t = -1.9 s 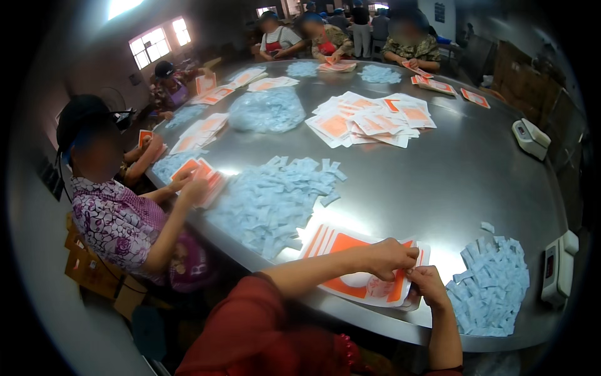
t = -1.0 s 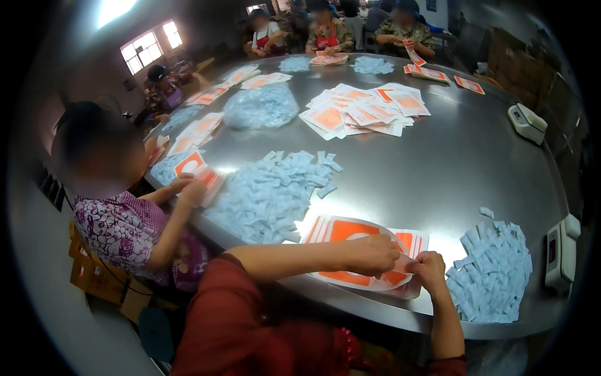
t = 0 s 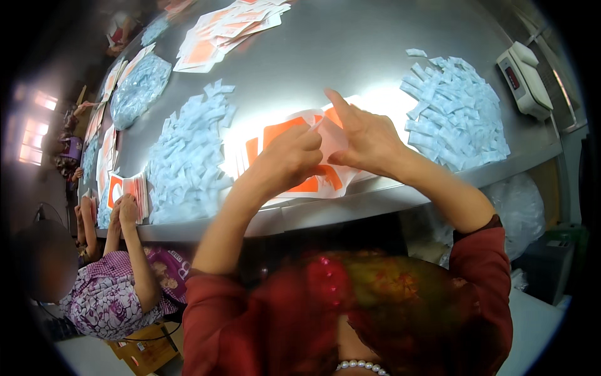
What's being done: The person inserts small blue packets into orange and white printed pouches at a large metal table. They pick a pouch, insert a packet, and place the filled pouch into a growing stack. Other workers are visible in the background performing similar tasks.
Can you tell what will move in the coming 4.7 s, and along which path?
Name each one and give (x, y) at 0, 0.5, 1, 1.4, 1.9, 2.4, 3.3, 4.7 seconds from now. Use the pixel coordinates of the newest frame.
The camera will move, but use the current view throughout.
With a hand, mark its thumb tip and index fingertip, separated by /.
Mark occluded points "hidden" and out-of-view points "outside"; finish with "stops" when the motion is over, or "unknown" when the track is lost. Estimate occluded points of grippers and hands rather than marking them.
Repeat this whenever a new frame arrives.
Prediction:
orange and white printed pouch: (302, 158) (303, 160) (296, 161) (289, 160) (292, 164) (291, 165) (248, 175) (248, 175)
left hand: (317, 167)/(304, 166) (304, 166)/(295, 163) (298, 160)/(291, 164) (298, 167)/(291, 165) (305, 172)/(301, 160) (325, 169)/(334, 149) (318, 137)/(320, 127) (345, 164)/(346, 157)
right hand: (337, 148)/(332, 98) (412, 119)/(415, 106) (404, 139)/(408, 135) (349, 142)/(352, 129) (357, 135)/(366, 132) (355, 140)/(360, 139) (336, 134)/(347, 142) (350, 154)/(355, 147)

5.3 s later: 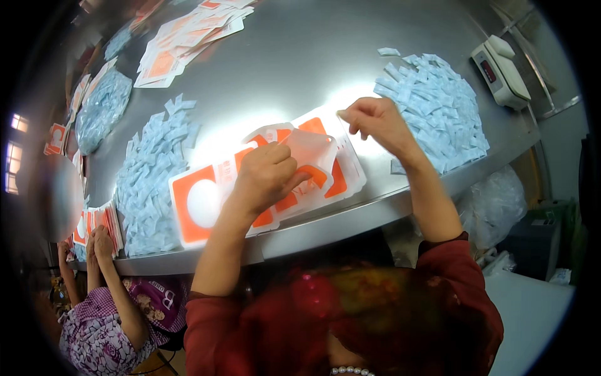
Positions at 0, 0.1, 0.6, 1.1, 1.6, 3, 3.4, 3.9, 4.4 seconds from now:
orange and white printed pouch: (291, 174) (286, 175) (282, 174) (265, 175) (261, 190) (252, 190) (252, 190) (252, 190) hidden
orange and white printed pouch: hidden hidden hidden hidden hidden (305, 167) (308, 179) (299, 179) (304, 179)
left hand: (310, 175)/(285, 173) (306, 176)/(283, 173) (305, 180)/(280, 172) (306, 181)/(297, 160) (298, 167)/(285, 120) (290, 134)/(278, 121) (311, 157)/(317, 151) (310, 178)/(301, 171) (304, 187)/(285, 183)
right hand: (343, 115)/(349, 124) (375, 117)/(382, 112) (354, 135)/(362, 134) (312, 157)/(314, 147) (309, 166)/(304, 167) (327, 157)/(330, 160) (318, 158)/(333, 165) (330, 163)/(340, 160) (387, 111)/(384, 108)

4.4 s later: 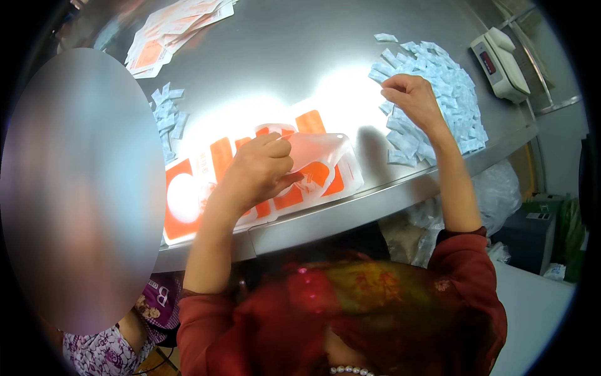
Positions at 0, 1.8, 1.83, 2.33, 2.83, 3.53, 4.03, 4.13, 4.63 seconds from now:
orange and white printed pouch: (296, 171) (292, 172) (291, 172) (285, 172) (283, 177) (274, 183) (273, 184) (270, 184) (275, 176)
left hand: (296, 179)/(275, 175) (331, 160)/(324, 137) (330, 159)/(322, 137) (339, 161)/(322, 122) (346, 164)/(336, 144) (306, 149)/(300, 136) (302, 145)/(288, 117) (300, 145)/(285, 119) (314, 138)/(298, 105)
right hand: (384, 99)/(381, 96) (341, 145)/(342, 134) (342, 145)/(343, 134) (336, 175)/(332, 155) (343, 182)/(339, 170) (345, 134)/(347, 126) (333, 150)/(331, 137) (332, 148)/(331, 137) (331, 151)/(339, 155)

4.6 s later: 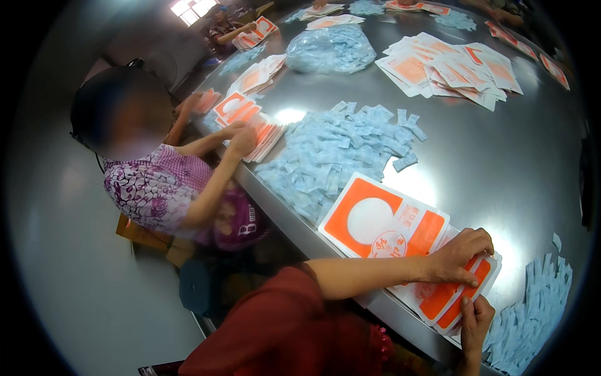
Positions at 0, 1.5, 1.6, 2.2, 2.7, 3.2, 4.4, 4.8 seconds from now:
left hand: (471, 285)/(488, 257) (461, 303)/(465, 299) (460, 304)/(465, 300) (458, 304)/(462, 296) (451, 309)/(457, 300) (458, 309)/(457, 303) (449, 296)/(441, 282) (449, 293)/(445, 281)
right hand: (467, 300)/(465, 306) (471, 296)/(472, 298) (471, 295)/(472, 297) (477, 296)/(479, 303) (474, 297)/(475, 295) (480, 304)/(482, 308) (508, 318)/(515, 314) (504, 310)/(506, 311)

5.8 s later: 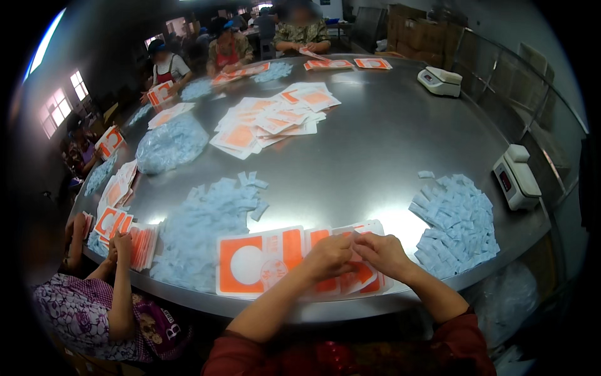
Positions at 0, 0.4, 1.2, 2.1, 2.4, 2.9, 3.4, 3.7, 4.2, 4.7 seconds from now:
orange and white printed pouch: (345, 263) (343, 261) (328, 272) (327, 274) (327, 274) (327, 274) hidden hidden hidden hidden
orange and white printed pouch: hidden hidden (357, 268) (343, 261) (340, 257) (345, 264) (354, 263) (351, 263) (342, 263) (343, 258)
left hand: (355, 267)/(346, 259) (354, 268)/(353, 246) (342, 248)/(334, 243) (331, 240)/(335, 222) (329, 238)/(333, 218) (348, 248)/(355, 240) (359, 246)/(361, 245) (355, 252)/(361, 247) (348, 265)/(354, 254) (347, 266)/(339, 259)
right hand: (357, 248)/(360, 241) (366, 251)/(362, 236) (349, 255)/(344, 253) (359, 244)/(359, 246) (355, 251)/(362, 257) (352, 246)/(359, 253) (365, 242)/(377, 246) (369, 239)/(371, 242) (353, 249)/(347, 242) (364, 245)/(365, 240)

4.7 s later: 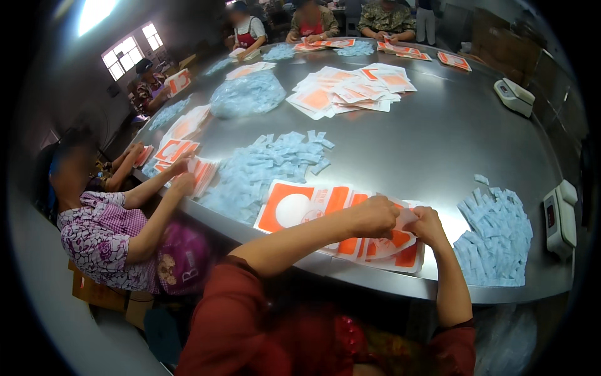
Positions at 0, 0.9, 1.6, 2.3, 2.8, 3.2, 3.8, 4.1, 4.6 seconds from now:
orange and white printed pouch: (385, 233) (391, 231) (389, 233) (383, 235) (367, 239) (364, 241) (364, 237) (362, 237) (368, 239)
orange and white printed pouch: hidden hidden hidden hidden (401, 241) (395, 242) (393, 236) (389, 236) (396, 235)
left hand: (387, 240)/(381, 232) (393, 241)/(388, 229) (395, 246)/(396, 229) (403, 219)/(410, 191) (398, 204)/(392, 189) (392, 205)/(386, 192) (387, 206)/(389, 191) (388, 204)/(385, 197) (394, 202)/(386, 196)
right hand: (408, 226)/(410, 223) (473, 245)/(474, 248) (421, 216)/(427, 205) (405, 217)/(397, 210) (388, 224)/(392, 217) (407, 218)/(423, 214) (407, 207)/(413, 193) (403, 214)/(405, 218) (415, 222)/(417, 227)

